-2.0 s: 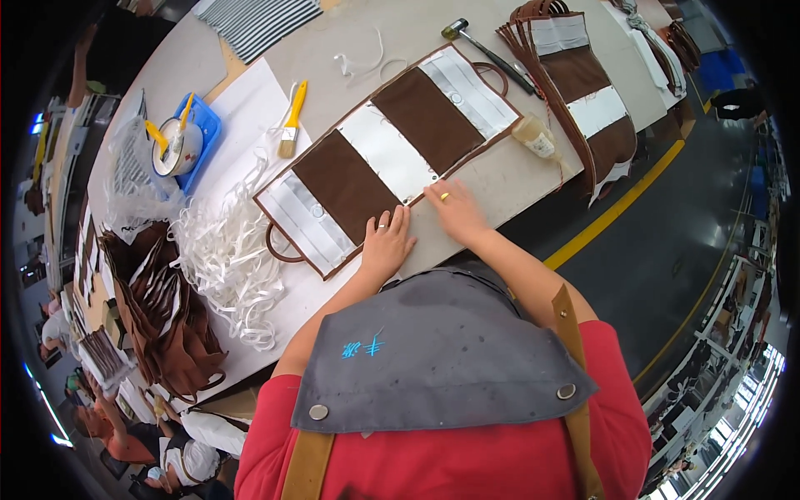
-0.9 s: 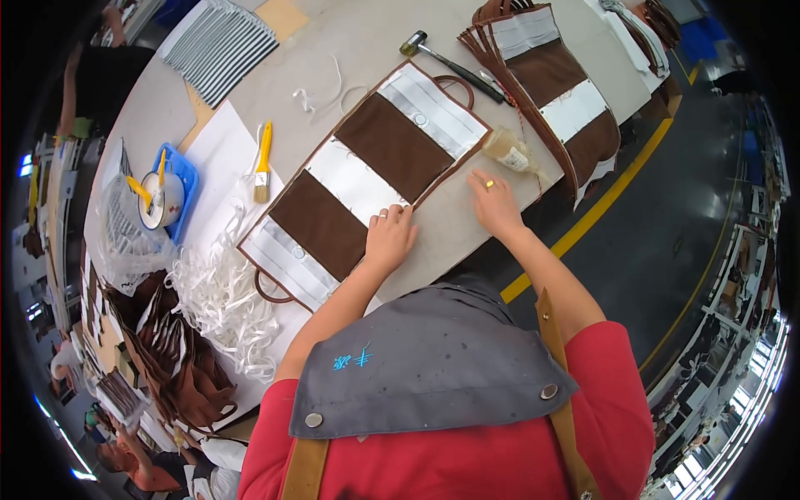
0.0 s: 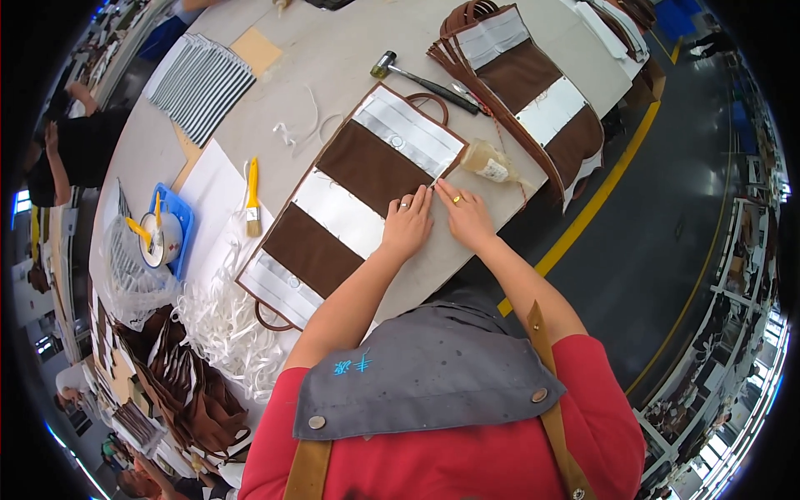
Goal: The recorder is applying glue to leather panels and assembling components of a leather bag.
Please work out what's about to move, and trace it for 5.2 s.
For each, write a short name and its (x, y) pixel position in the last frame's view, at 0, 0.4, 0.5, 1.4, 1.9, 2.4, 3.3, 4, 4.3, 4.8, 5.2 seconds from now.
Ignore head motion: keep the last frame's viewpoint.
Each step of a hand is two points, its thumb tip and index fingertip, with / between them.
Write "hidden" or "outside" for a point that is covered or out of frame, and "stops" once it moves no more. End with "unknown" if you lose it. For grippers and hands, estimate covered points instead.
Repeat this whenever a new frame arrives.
bunch of brown leather bag panels with yellow tabs: (165, 385) (165, 385) (165, 385) (165, 385) (165, 385) (165, 385) (165, 385) (156, 382) (152, 383) (130, 413) (131, 453)
left hand: (431, 221)/(428, 192) (433, 219)/(428, 190) (434, 219)/(428, 188) (373, 244)/(373, 228) (372, 290)/(372, 277) (308, 317)/(293, 311) (323, 331)/(322, 326) (196, 400)/(166, 394) (175, 395)/(159, 390) (134, 450)/(132, 450) (136, 499)/outside
right hand: (455, 214)/(440, 187) (448, 206)/(437, 182) (451, 206)/(442, 181) (460, 232)/(448, 210) (427, 225)/(418, 221) (415, 231)/(408, 231) (421, 211)/(419, 213) (295, 301)/(294, 297) (301, 312)/(301, 308) (298, 311)/(297, 307) (271, 332)/(270, 329)

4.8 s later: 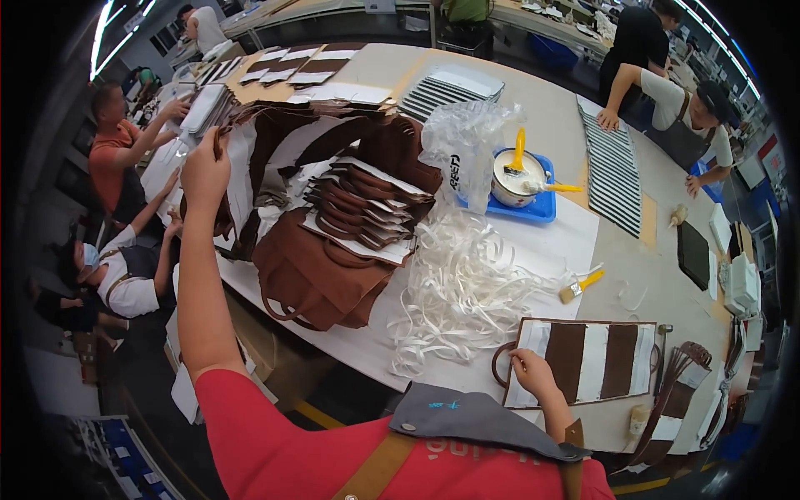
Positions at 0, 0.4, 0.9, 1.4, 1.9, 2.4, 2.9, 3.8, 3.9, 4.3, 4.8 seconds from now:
bunch of brown leather bag panels with yellow tabs: (281, 131) (236, 137) (307, 260) (512, 334) (582, 386) (558, 380) (557, 379) (554, 381) (554, 381) (567, 380) (559, 373)
left hand: (222, 136)/(217, 129) (137, 136)/(130, 119) unknown
right hand: (515, 361)/(513, 356) (501, 349)/(497, 344) (477, 378)/(486, 343) (519, 358)/(502, 360) (638, 391)/(648, 376) (590, 363)/(593, 354) (585, 352)/(587, 347) (575, 353)/(578, 349) (576, 353)/(578, 349) (588, 348)/(586, 353) (588, 380)/(586, 381)

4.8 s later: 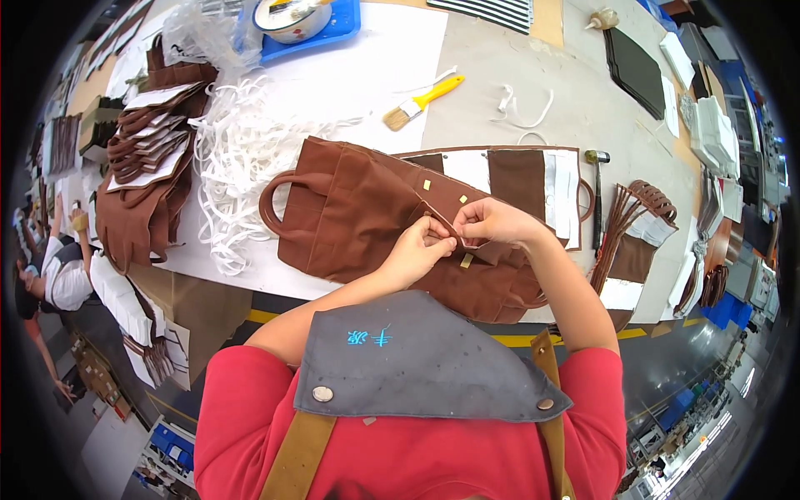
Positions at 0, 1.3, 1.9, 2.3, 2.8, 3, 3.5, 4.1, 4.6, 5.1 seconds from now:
bunch of brown leather bag panels with yellow tabs: (406, 231) (411, 241) (409, 241) (410, 239) (413, 239) (419, 240) (415, 235) (415, 243) (410, 285) (373, 256)
left hand: (452, 239)/(446, 236) (445, 230)/(436, 222) (442, 230)/(432, 221) (443, 232)/(434, 226) (443, 231)/(435, 223) (434, 222)/(430, 214) (396, 163)/(397, 150) (368, 243)/(374, 241) (323, 351)/(325, 353) (294, 257)/(282, 242)
right hand: (460, 236)/(459, 238) (447, 231)/(457, 227) (449, 227)/(457, 223) (452, 222)/(462, 216) (461, 216)/(467, 209) (460, 217)/(465, 199) (468, 191)/(467, 193) (523, 232)/(522, 217) (542, 242)/(538, 234) (499, 268)/(489, 251)

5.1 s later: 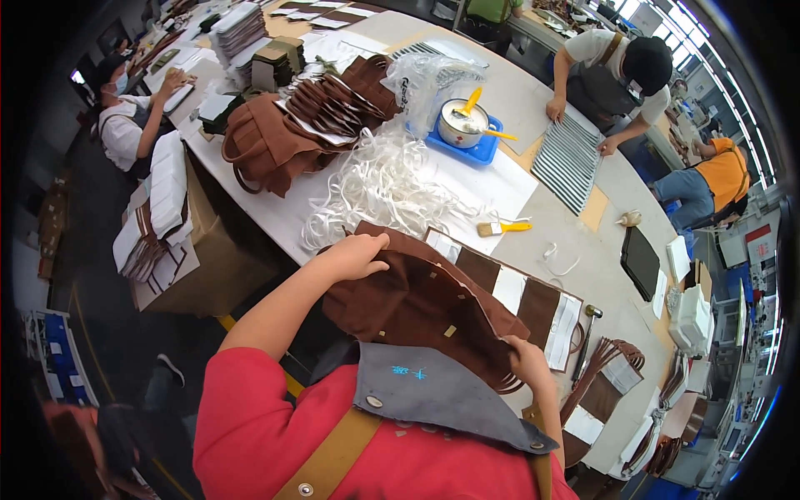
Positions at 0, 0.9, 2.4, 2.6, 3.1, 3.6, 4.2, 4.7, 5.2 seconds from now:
brown leather bag panel with white lining bands and handles: (508, 291) (508, 291) (508, 291) (508, 291) (508, 291) (508, 291) (507, 310) (641, 383) (572, 436)
bunch of brown leather bag panels with yellow tabs: (425, 306) (415, 314) (261, 99) stops
left hand: (381, 265)/(379, 249) (341, 294)/(347, 292) (302, 251)/(302, 251) (294, 197)/(293, 194) (395, 292)/(393, 286) (392, 268)/(393, 251) (417, 264)/(419, 257) (604, 251)/(612, 247) (551, 361)/(553, 359)
right hand: (511, 353)/(508, 339) (479, 335)/(476, 328) (411, 305)/(409, 304) (428, 363)/(426, 362) (466, 388)/(464, 384) (553, 378)/(555, 373) (563, 348)/(560, 348) (602, 477)/(603, 473) (521, 486)/(521, 485)

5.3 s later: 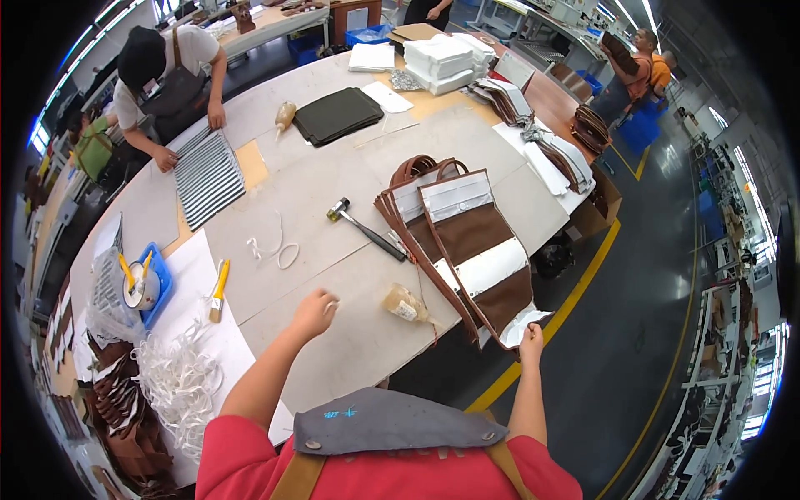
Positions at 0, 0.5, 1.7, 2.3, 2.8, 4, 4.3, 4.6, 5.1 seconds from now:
brown leather bag panel with white lining bands and handles: (490, 266) (494, 262) (504, 272) (554, 203) (472, 253) (479, 267) stops
stack of brown bag panels with white lining bands: (438, 265) (438, 265) (438, 265) (438, 265) (438, 265) (438, 265) (475, 269) (471, 262) (482, 260)
left hand: (333, 308)/(335, 304) (347, 315)/(350, 313) (480, 247)/(465, 229) (539, 263)/(537, 229) (415, 270)/(407, 257) (347, 352)/(324, 358) (350, 353)/(326, 357) (344, 349)/(320, 352) (453, 198)/(434, 155)
right hand: (526, 329)/(526, 326) (532, 335)/(532, 334) (481, 203)/(482, 201) (560, 181)/(554, 175) (461, 184)/(459, 175) (417, 144)/(402, 156) (395, 167)/(404, 180) (399, 160)/(406, 175) (421, 161)/(422, 169)

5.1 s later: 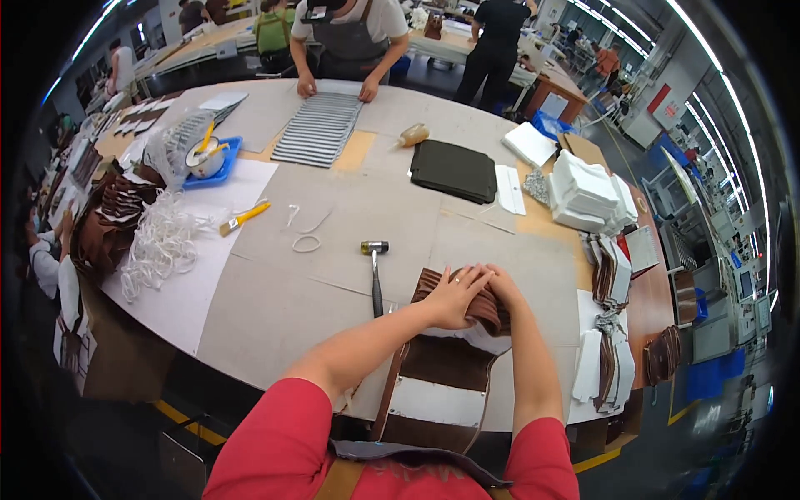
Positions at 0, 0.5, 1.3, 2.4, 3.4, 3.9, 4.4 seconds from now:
brown leather bag panel with white lining bands and handles: (438, 403) (440, 438) outside (473, 388) (499, 381) (515, 379) (515, 379)
stack of brown bag panels with white lining bands: (434, 397) (453, 436) outside (475, 389) (500, 383) (514, 380) (514, 380)
left hand: (469, 325)/(485, 274) (493, 396)/(542, 348) outside/(667, 465) (474, 264)/(480, 255) (425, 266)/(429, 279) (495, 342)/(504, 328) (480, 347)/(494, 336)
right hand: (479, 269)/(476, 277) (528, 345)/(520, 348) (654, 454)/(649, 457) (510, 459)/(493, 452) (552, 444)/(543, 448) (522, 347)/(521, 337) (505, 355)/(502, 343)

